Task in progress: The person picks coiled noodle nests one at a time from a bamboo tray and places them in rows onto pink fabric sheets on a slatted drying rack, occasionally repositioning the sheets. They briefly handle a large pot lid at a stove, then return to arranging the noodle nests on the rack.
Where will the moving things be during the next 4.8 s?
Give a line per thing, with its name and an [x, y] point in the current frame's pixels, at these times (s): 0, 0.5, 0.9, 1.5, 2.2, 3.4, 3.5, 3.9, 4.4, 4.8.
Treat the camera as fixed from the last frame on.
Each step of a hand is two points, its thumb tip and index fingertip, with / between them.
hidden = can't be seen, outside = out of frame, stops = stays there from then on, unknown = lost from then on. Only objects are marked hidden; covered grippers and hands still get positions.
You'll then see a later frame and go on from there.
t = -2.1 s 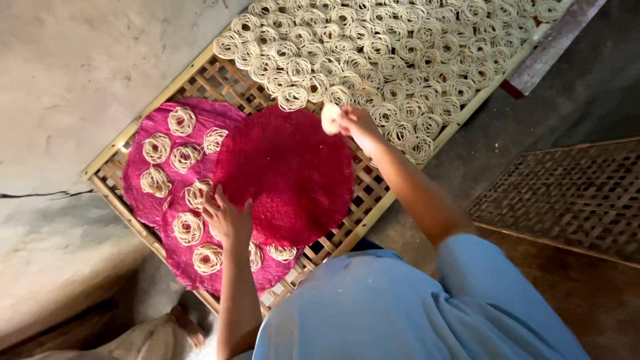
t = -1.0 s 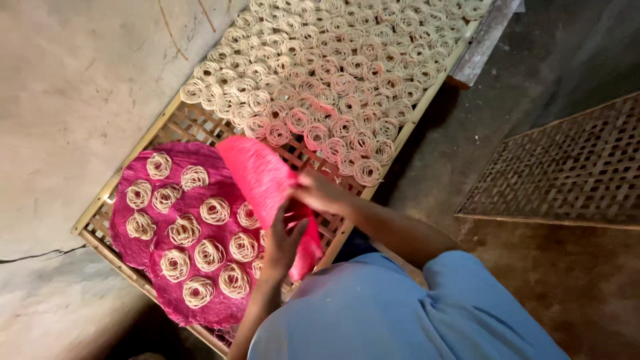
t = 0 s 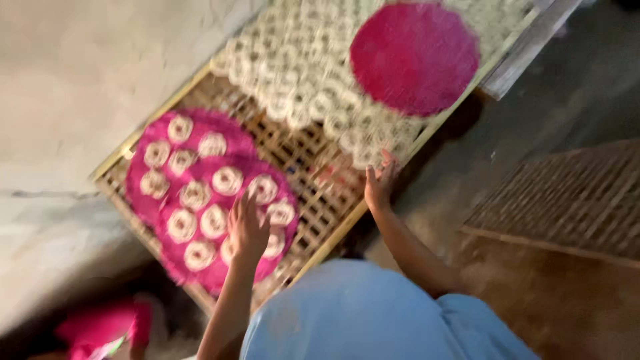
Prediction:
coiled noodle nest: [263, 189] [271, 185] [297, 197] [329, 156] [332, 156] [304, 133] stops
coiled noodle nest: [228, 180] [228, 180] [228, 180] [232, 180] [232, 181] [241, 175] [272, 178] [317, 145] stops
coiled noodle nest: [281, 212] [281, 212] [281, 212] [281, 212] [281, 212] [281, 212] [281, 212] [287, 211] [288, 210] [336, 175]
left hand: [268, 215]/[254, 192] [270, 187]/[262, 170] [305, 201]/[298, 180] [240, 185]/[230, 170] [238, 179]/[229, 167] [267, 171]/[259, 162] [287, 177]/[281, 163] [290, 215]/[285, 195] [303, 214]/[299, 203] [276, 216]/[271, 197]
right hand: [368, 164]/[381, 149] [315, 217]/[314, 205] [311, 177]/[305, 178] [335, 145]/[339, 137] [347, 152]/[351, 147] [312, 143]/[313, 141] [305, 160]/[299, 165] [341, 134]/[342, 127] [330, 180]/[334, 178] [348, 169]/[349, 161]

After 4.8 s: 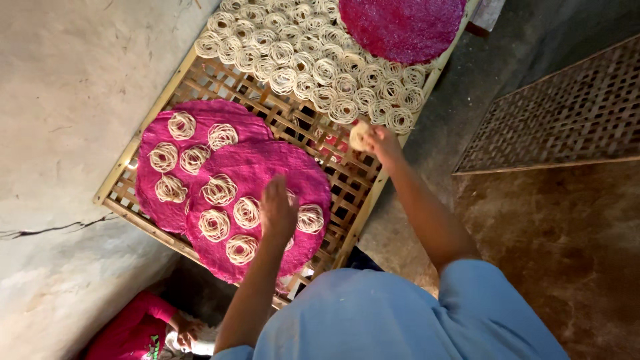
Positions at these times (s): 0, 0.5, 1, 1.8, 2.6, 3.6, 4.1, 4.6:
round pink fabric sheet: [258, 208] [258, 208] [258, 208] [258, 208] [258, 208] [288, 194] [300, 193] [266, 181]
round pink fabric sheet: [195, 154] [195, 154] [195, 154] [195, 154] [195, 154] [216, 145] [217, 143] [171, 163]
slatted bamboo drying rack: [300, 102] [300, 102] [300, 102] [300, 102] [303, 105] [329, 90] stops
coiled noodle nest: [361, 137] [361, 124] [366, 117] stops
coiled noodle nest: [288, 200] [286, 201] [366, 157] [391, 126] stops
left hand: [299, 196]/[289, 179] [282, 195]/[275, 192] [329, 196]/[321, 183] [304, 216]/[298, 207] [205, 248]/[223, 232] [200, 180]/[164, 169] [198, 177]/[186, 168] [179, 202]/[147, 194]
right hand: [360, 133]/[357, 127] [365, 126]/[374, 107] [368, 149]/[363, 142] [364, 170]/[370, 158] [348, 217]/[347, 215] [307, 158]/[313, 137] [323, 148]/[337, 131] [284, 121]/[288, 109]

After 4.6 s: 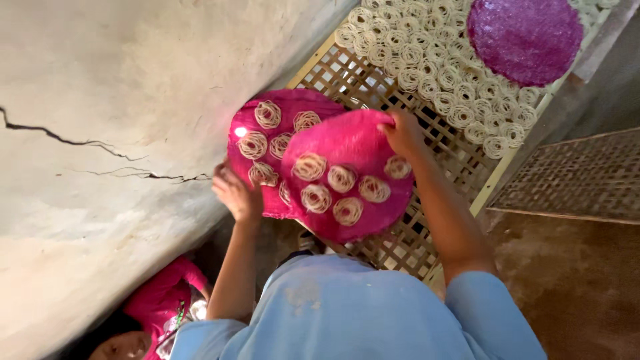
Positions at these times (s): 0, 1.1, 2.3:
round pink fabric sheet: [347, 176] [350, 162] [320, 165]
round pink fabric sheet: [277, 140] [260, 142] [260, 142]
coiled noodle nest: [309, 166] [326, 142] [337, 52]
left hand: [260, 178]/[236, 164] [310, 151]/[310, 152] [313, 162]/[309, 152]
right hand: [379, 124]/[385, 113] [328, 145]/[329, 143] [348, 79]/[353, 68]

